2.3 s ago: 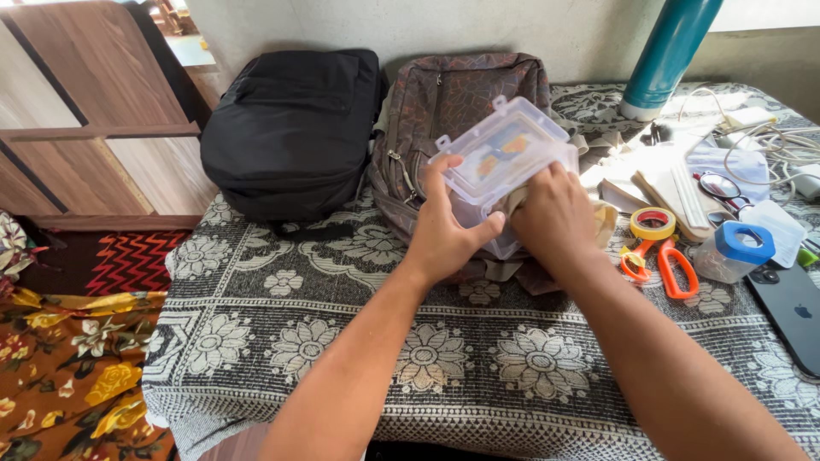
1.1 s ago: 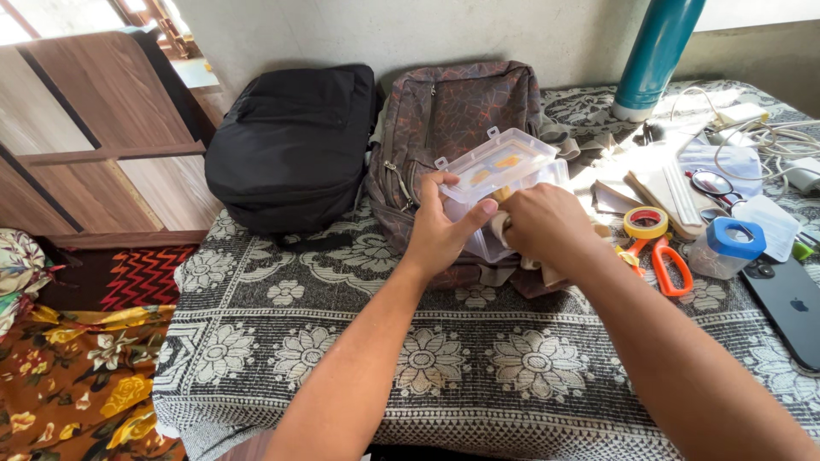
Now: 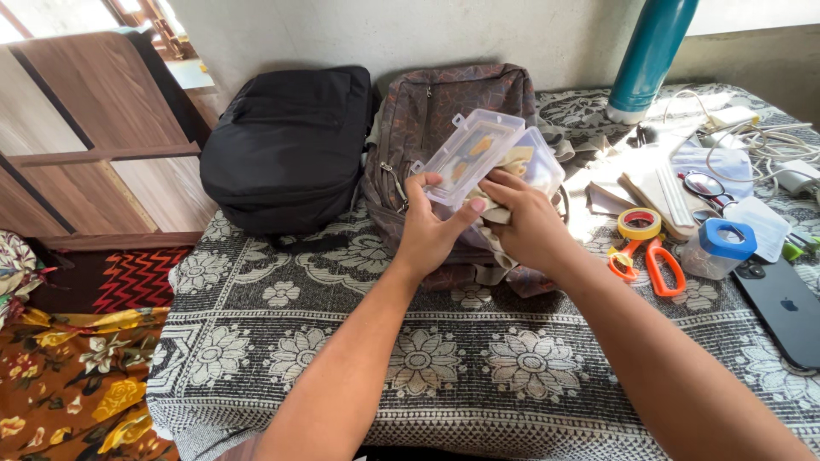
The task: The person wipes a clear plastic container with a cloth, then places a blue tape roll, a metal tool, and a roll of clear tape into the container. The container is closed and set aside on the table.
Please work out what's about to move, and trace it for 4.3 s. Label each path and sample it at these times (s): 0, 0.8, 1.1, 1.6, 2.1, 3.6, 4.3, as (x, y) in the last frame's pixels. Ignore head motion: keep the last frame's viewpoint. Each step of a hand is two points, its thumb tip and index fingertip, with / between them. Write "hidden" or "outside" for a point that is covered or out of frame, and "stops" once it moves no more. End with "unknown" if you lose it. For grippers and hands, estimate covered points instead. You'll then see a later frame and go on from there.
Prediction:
clear plastic container with hinged lid: (493, 173) (502, 181) (503, 177) (491, 177) (500, 177) (509, 186) (489, 185)
cream cloth: (505, 195) (498, 236) (501, 234) (522, 199) (495, 234) (504, 261) (505, 200)
left hand: (476, 205)/(440, 177) (484, 206)/(448, 184) (474, 204)/(447, 183) (477, 205)/(447, 178) (470, 216)/(448, 184) (462, 238)/(452, 193) (462, 211)/(446, 187)
right hand: (489, 226)/(474, 181) (486, 220)/(508, 219) (495, 217)/(488, 227) (533, 192)/(528, 159) (499, 237)/(484, 227) (499, 251)/(471, 229) (511, 212)/(505, 192)

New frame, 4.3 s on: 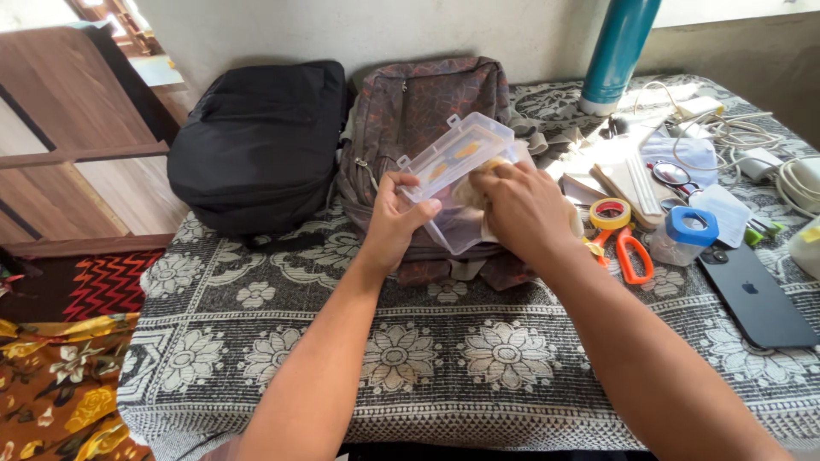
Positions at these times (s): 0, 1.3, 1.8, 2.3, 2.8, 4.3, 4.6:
cream cloth: (477, 192) (479, 240) (500, 188) (483, 222) (479, 222) (489, 240) (497, 186)
left hand: (435, 203)/(419, 179) (443, 205)/(423, 178) (452, 206)/(429, 183) (450, 204)/(429, 183) (442, 191)/(425, 174) (451, 198)/(422, 159) (441, 198)/(414, 156)
right hand: (483, 204)/(477, 183) (455, 235)/(434, 217) (497, 200)/(495, 194) (472, 196)/(462, 189) (469, 194)/(458, 182) (468, 228)/(441, 212) (509, 199)/(486, 189)

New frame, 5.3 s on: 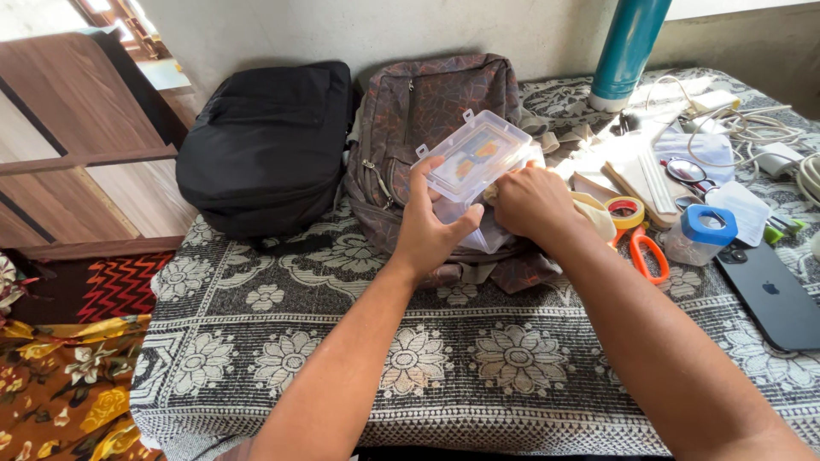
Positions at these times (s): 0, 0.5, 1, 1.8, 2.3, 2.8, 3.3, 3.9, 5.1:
clear plastic container with hinged lid: (477, 173) (477, 175) (486, 177) (485, 181) (487, 177) (492, 177) (487, 179) (486, 177) (441, 159)
cream cloth: (583, 215) (513, 193) (561, 216) (583, 224) (509, 228) (539, 253) (596, 230) (527, 249) (492, 139)
left hand: (478, 212)/(442, 160) (468, 212)/(437, 161) (467, 215)/(438, 165) (475, 216)/(447, 165) (469, 220)/(442, 165) (467, 213)/(439, 163) (474, 214)/(442, 164) (464, 205)/(436, 171) (386, 179)/(422, 169)
right hand: (506, 201)/(513, 197) (504, 184)/(502, 173) (495, 244)/(463, 234) (498, 207)/(518, 208) (496, 197)/(487, 202) (480, 236)/(457, 224) (509, 222)/(493, 211) (490, 231)/(477, 231) (488, 175)/(486, 148)

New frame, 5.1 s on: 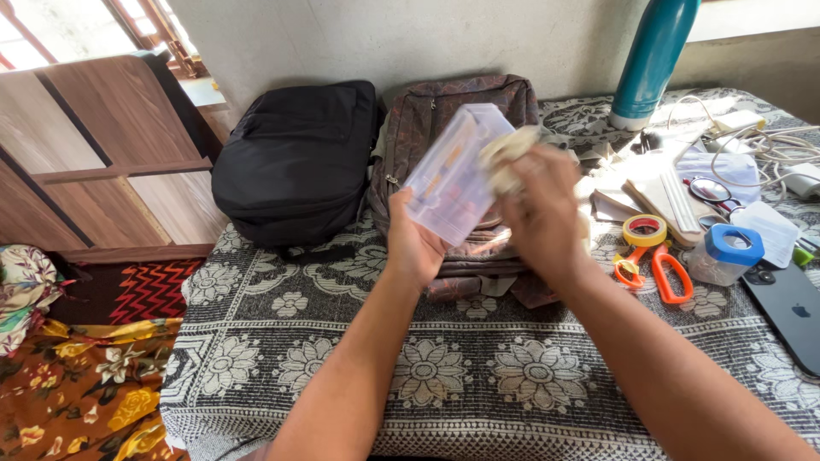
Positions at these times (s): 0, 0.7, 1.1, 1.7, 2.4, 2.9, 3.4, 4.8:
clear plastic container with hinged lid: (459, 174) (475, 179) (474, 205) (480, 212) (445, 161) (459, 159) (468, 173) (431, 188)
cream cloth: (510, 156) (550, 162) (550, 202) (545, 221) (477, 198) (476, 196) (488, 211) (490, 203)
left hand: (405, 192)/(439, 183) (431, 199)/(440, 191) (415, 192)/(454, 190) (406, 185)/(422, 183) (466, 232)/(463, 202) (458, 205)/(466, 211) (447, 203)/(449, 175) (396, 189)/(411, 184)
right hand: (505, 190)/(504, 164) (549, 167)/(558, 141) (548, 173)/(534, 150) (547, 171)/(538, 165) (479, 230)/(473, 196) (484, 225)/(475, 193) (485, 222)/(477, 194) (486, 195)/(490, 168)

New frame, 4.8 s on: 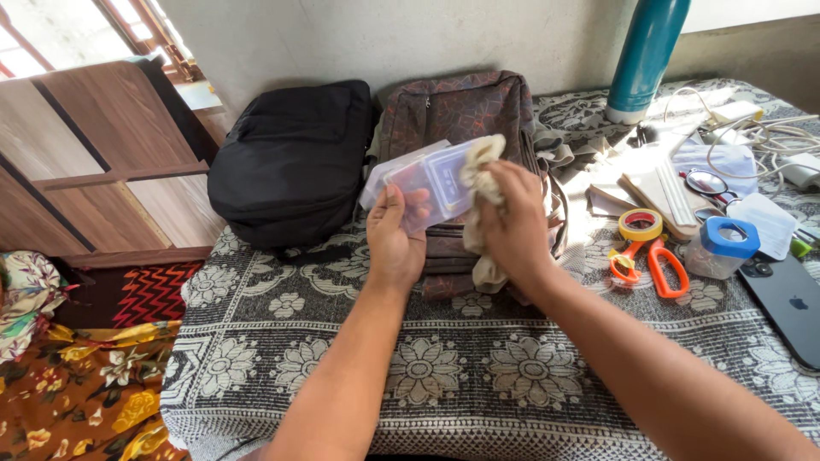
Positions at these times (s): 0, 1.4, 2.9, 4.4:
clear plastic container with hinged lid: (425, 184) (471, 194) (501, 190) (476, 195)
cream cloth: (484, 199) (603, 162) (538, 234) (572, 192)
left hand: (391, 186)/(406, 182) (424, 192)/(389, 151) (447, 201)/(470, 180) (426, 188)/(430, 188)
right hand: (481, 191)/(484, 163) (646, 139)/(639, 132) (476, 251)/(470, 244) (592, 140)/(572, 135)

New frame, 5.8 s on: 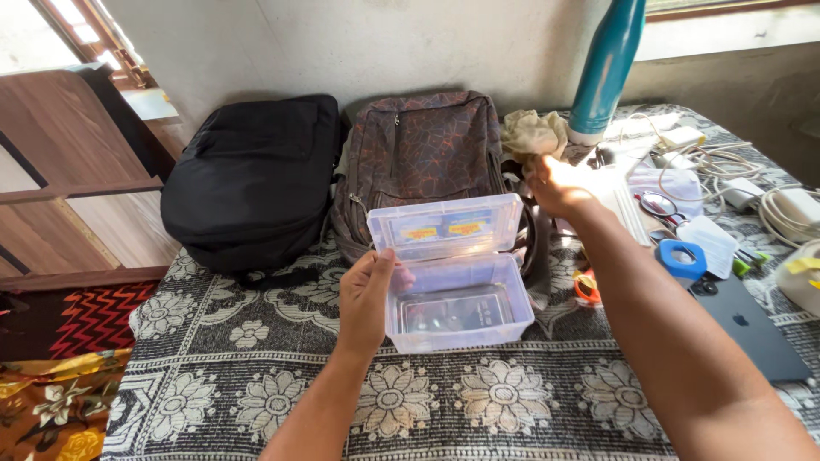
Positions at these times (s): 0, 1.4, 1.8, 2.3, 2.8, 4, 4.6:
clear plastic container with hinged lid: (451, 282) (547, 286) (538, 295) (539, 303) (529, 307) (526, 317) (531, 325)
brown patterned backpack: (425, 173) (410, 198) (416, 196) (415, 210) stops
small clear jar with blue lid: (679, 262) (679, 262) (679, 262) (679, 262) (679, 262) (679, 262) (638, 254)
left hand: (386, 253)/(403, 274) (329, 277)/(352, 261) (345, 283)/(358, 253) (493, 330)/(457, 268) (492, 344)/(455, 275) (493, 349)/(455, 281) (492, 350)/(475, 296)
right hand: (524, 176)/(529, 173) (598, 261)/(591, 245) (577, 255)/(564, 246) (580, 258)/(572, 242) (593, 239)/(562, 228) (669, 261)/(705, 233) (612, 269)/(670, 232)

